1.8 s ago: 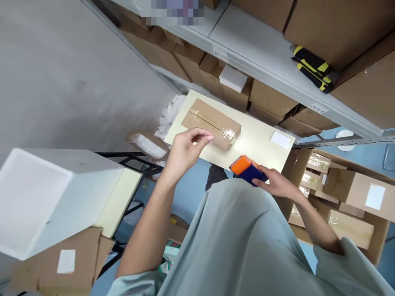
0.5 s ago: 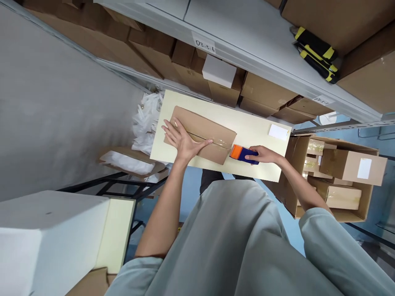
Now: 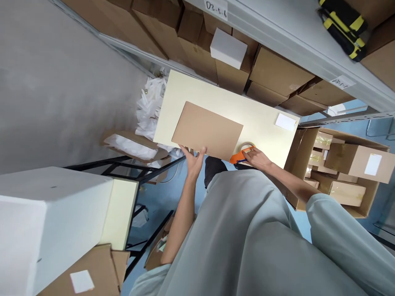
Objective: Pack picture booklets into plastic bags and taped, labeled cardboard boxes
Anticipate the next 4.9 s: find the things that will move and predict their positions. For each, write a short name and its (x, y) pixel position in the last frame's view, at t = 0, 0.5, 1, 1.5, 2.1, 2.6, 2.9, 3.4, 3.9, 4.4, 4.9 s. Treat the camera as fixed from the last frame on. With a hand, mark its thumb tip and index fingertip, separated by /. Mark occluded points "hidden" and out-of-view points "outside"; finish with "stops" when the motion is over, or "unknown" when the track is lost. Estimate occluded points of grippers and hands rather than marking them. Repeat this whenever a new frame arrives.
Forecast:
small brown cardboard box: (207, 132) (208, 125) (217, 124) (225, 127) (216, 109) (218, 115) (220, 116) (217, 123) (220, 124) (222, 125) (219, 126)
orange and blue tape dispenser: (243, 155) (243, 148) (266, 151) (257, 130) (224, 140) (252, 146) (264, 125) (243, 139) (242, 146) (261, 133) (250, 136)
left hand: (204, 145)/(176, 138) (246, 118)/(232, 105) (242, 122)/(231, 110) (245, 143)/(241, 129) (239, 108)/(233, 95) (239, 124)/(238, 112) (238, 127)/(239, 116) (235, 148)/(233, 147) (243, 130)/(240, 124) (239, 148)/(243, 142) (237, 144)/(244, 138)
right hand: (242, 161)/(242, 153) (247, 154)/(244, 146) (269, 154)/(265, 150) (265, 133)/(259, 130) (233, 145)/(227, 140) (259, 149)/(254, 145) (269, 131)/(268, 127) (253, 141)/(246, 137) (253, 147)/(246, 144) (264, 139)/(265, 132) (256, 140)/(257, 139)

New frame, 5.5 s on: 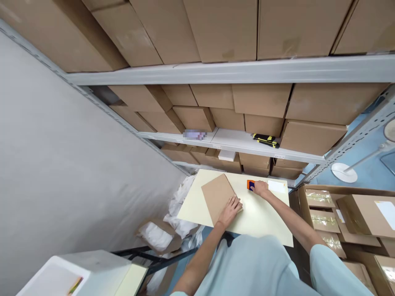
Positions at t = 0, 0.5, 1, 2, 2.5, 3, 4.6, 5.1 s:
small brown cardboard box: (220, 198) (222, 202) (224, 193) (223, 195) (228, 188) (237, 199) (231, 195) (231, 195)
orange and blue tape dispenser: (252, 185) (233, 138) (236, 136) stops
left hand: (237, 212)/(243, 205) (237, 155)/(233, 141) (237, 191)/(235, 183) (232, 185)/(229, 179) (211, 175)/(212, 180) (224, 196)/(222, 201) (271, 185)/(269, 184) (268, 185)/(267, 186)
right hand: (251, 186)/(253, 187) (238, 144)/(238, 140) (248, 168)/(250, 161) (249, 203)/(248, 209) (247, 197)/(247, 193) (251, 197)/(254, 195) (283, 190)/(283, 190) (282, 190)/(282, 188)

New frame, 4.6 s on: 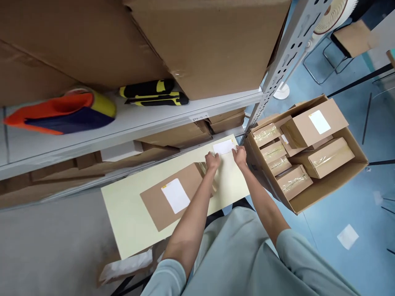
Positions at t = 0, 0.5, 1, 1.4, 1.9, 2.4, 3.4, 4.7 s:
white adhesive label: (223, 147) (223, 147) (220, 147) (228, 142) (238, 139) (249, 140) (138, 251) outside
right hand: (233, 149)/(234, 148) (233, 149)/(232, 146) (227, 148)/(227, 143) (234, 135)/(232, 136) (246, 132)/(245, 134) (259, 135)/(257, 137) (163, 273)/(150, 252) outside/(140, 280)

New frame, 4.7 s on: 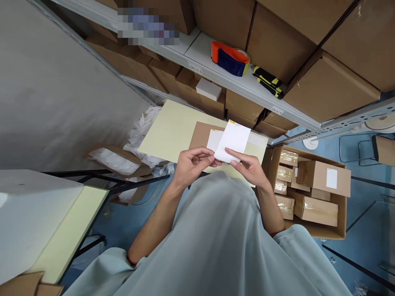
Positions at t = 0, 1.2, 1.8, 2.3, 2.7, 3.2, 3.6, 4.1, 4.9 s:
white adhesive label: (233, 142) (172, 126) (190, 132) (213, 148) (213, 153) (217, 158) (204, 163) (213, 145) (214, 142)
left hand: (218, 157)/(214, 157) (117, 118)/(117, 119) (142, 97)/(143, 97) (203, 145)/(203, 152) (210, 156)/(206, 157) (212, 161)/(210, 160) (205, 160)/(203, 157) (206, 144)/(205, 146) (207, 140)/(207, 141)
right hand: (230, 162)/(223, 150) (180, 131)/(183, 139) (196, 139)/(198, 144) (209, 166)/(207, 170) (224, 160)/(222, 160) (226, 157)/(227, 160) (217, 169)/(215, 172) (220, 144)/(221, 148) (220, 141)/(221, 144)

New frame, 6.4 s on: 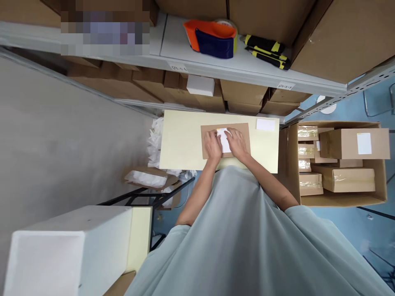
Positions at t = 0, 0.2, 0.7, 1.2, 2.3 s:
small brown cardboard box: (225, 141) (225, 141) (225, 141) (232, 142) (274, 196)
white adhesive label: (224, 140) (224, 140) (224, 140) (229, 136) (281, 182)
left hand: (220, 136)/(218, 131) (226, 143)/(227, 131) (223, 149)/(217, 131) (217, 157)/(202, 150) (249, 194)/(241, 183)
right hand: (229, 138)/(225, 133) (229, 140)/(224, 131) (228, 148)/(230, 130) (250, 160)/(251, 144) (295, 207)/(294, 197)

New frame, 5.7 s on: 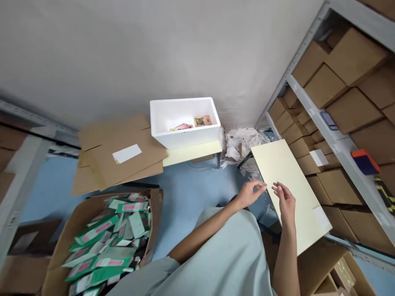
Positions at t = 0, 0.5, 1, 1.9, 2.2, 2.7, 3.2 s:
pink and yellow picture booklet: (181, 127) (181, 127) (181, 127) (180, 126) (179, 125) (219, 112) (288, 163)
left hand: (266, 188)/(267, 190) (193, 126)/(196, 135) (178, 126)/(180, 134) unknown
right hand: (278, 186)/(275, 184) (206, 132)/(205, 134) (188, 124)/(191, 129) (191, 123)/(195, 128) (190, 122)/(194, 128) (221, 116)/(220, 122) (294, 163)/(288, 168)

